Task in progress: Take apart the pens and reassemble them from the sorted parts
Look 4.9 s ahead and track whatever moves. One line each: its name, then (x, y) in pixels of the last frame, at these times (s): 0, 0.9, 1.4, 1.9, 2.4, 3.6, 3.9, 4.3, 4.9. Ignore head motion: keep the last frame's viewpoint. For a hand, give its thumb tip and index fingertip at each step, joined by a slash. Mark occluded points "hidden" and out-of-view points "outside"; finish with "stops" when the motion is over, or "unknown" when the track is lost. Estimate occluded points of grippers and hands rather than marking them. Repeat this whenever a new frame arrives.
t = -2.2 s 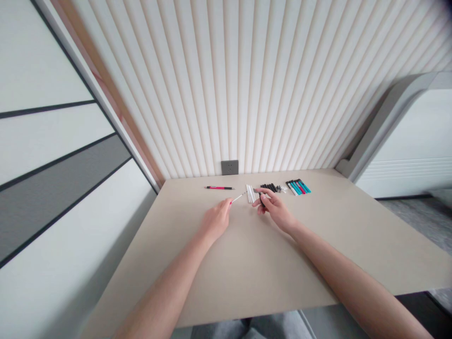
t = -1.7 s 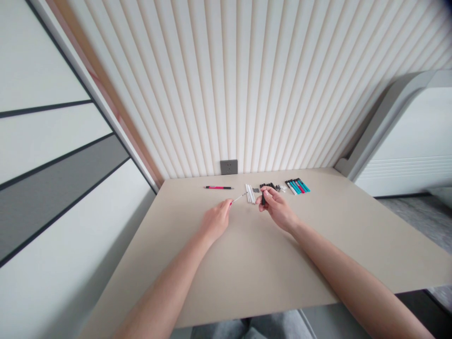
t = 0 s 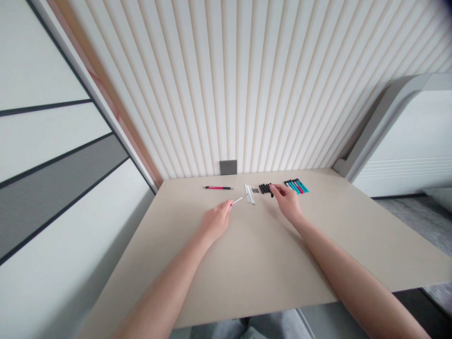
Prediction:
right hand: (273, 186)/(269, 188) (261, 193)/(256, 191) (261, 194)/(258, 192) (263, 193)/(259, 192) (263, 192)/(259, 192) (263, 193)/(260, 192) (266, 192)/(262, 192) (264, 194)/(261, 195) (265, 195)/(261, 196)

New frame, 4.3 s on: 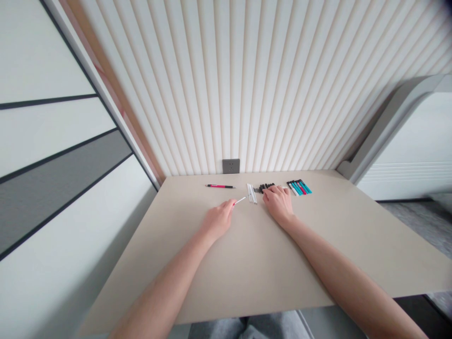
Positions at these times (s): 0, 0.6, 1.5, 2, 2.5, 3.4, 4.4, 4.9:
right hand: (267, 194)/(263, 194) (267, 195)/(264, 196) (270, 192)/(269, 194) (267, 193)/(264, 194) (263, 192)/(262, 195) (255, 204)/(251, 203) (256, 206)/(252, 205) (267, 195)/(263, 195)

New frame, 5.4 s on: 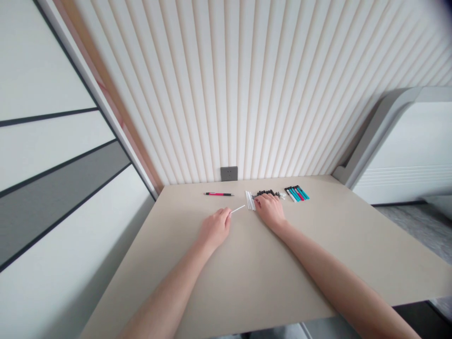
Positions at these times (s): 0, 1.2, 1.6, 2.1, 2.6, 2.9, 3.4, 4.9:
right hand: (257, 200)/(257, 203) (255, 204)/(254, 206) (256, 197)/(256, 200) (254, 198)/(254, 199) (256, 199)/(251, 198) (255, 208)/(251, 208) (252, 208)/(249, 209) (251, 208)/(246, 205)

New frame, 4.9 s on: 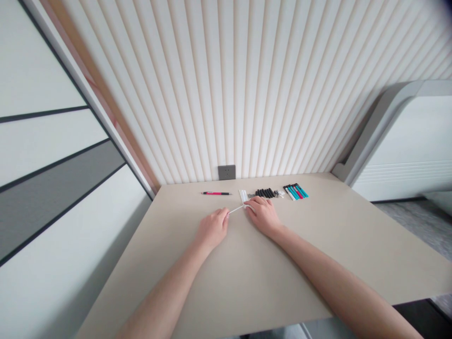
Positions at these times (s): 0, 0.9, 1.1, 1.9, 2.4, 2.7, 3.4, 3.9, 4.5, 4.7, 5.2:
white ink refill: (237, 209) (249, 200) (240, 199) (238, 197) hidden hidden hidden hidden hidden hidden hidden
red pen barrel: hidden hidden hidden hidden (224, 210) (228, 210) (235, 208) (236, 211) (249, 224) (245, 216) (250, 231)
left hand: (227, 216)/(229, 219) (221, 212)/(222, 214) (222, 213)/(223, 216) (223, 214)/(224, 217) (224, 212)/(226, 213) (231, 210)/(232, 209) (231, 212)/(234, 215) (233, 218)/(238, 216) (235, 217)/(234, 219) (236, 217)/(234, 219) (235, 219)/(234, 222)
right hand: (248, 208)/(244, 205) (253, 201)/(253, 206) (248, 206)/(249, 212) (242, 210)/(240, 208) (241, 210)/(239, 203) (234, 222)/(230, 212) (244, 206)/(241, 203) (246, 202)/(243, 198) (243, 209)/(237, 206) (239, 215)/(232, 215) (237, 218)/(234, 218)

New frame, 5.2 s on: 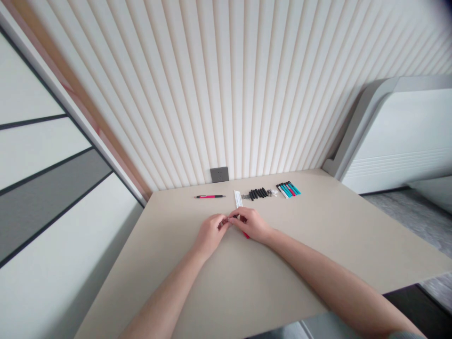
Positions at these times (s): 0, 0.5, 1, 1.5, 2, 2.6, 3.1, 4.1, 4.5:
red pen barrel: (245, 234) (240, 233) (234, 222) (229, 215) (229, 216) (228, 218) (228, 218) (302, 185) (298, 187)
left hand: (230, 222)/(229, 225) (236, 230)/(234, 231) (235, 228)/(234, 232) (230, 222)/(228, 226) (230, 222)/(228, 226) (227, 220)/(227, 222) (231, 223)/(231, 224) (229, 223)/(230, 230) (222, 214)/(224, 217)
right hand: (231, 221)/(229, 221) (232, 217)/(230, 220) (239, 210)/(236, 212) (282, 189)/(283, 192) (277, 185)/(277, 190) (233, 222)/(230, 218) (233, 221)/(232, 219) (303, 185)/(302, 188) (300, 186)/(299, 190)

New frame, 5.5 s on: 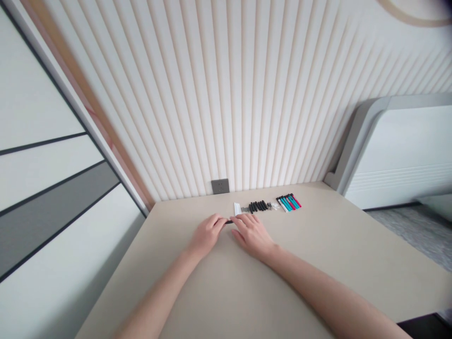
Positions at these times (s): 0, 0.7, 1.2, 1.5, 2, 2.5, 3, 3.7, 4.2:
red pen with black grip: (228, 222) (233, 233) (231, 235) (233, 237) (232, 233) (231, 233) (231, 233) (230, 231) (230, 223)
left hand: (223, 226)/(228, 222) (232, 238)/(231, 238) (230, 240)/(228, 238) (232, 242)/(229, 241) (228, 238)/(227, 235) (228, 238)/(227, 235) (227, 237)/(227, 236) (227, 236)/(227, 235) (220, 231)/(220, 234)
right hand: (234, 231)/(229, 221) (238, 232)/(243, 239) (236, 236)/(236, 239) (238, 232)/(242, 244) (239, 230)/(241, 236) (239, 230)/(240, 237) (238, 232)/(240, 237) (238, 231)/(236, 233) (246, 219)/(243, 217)

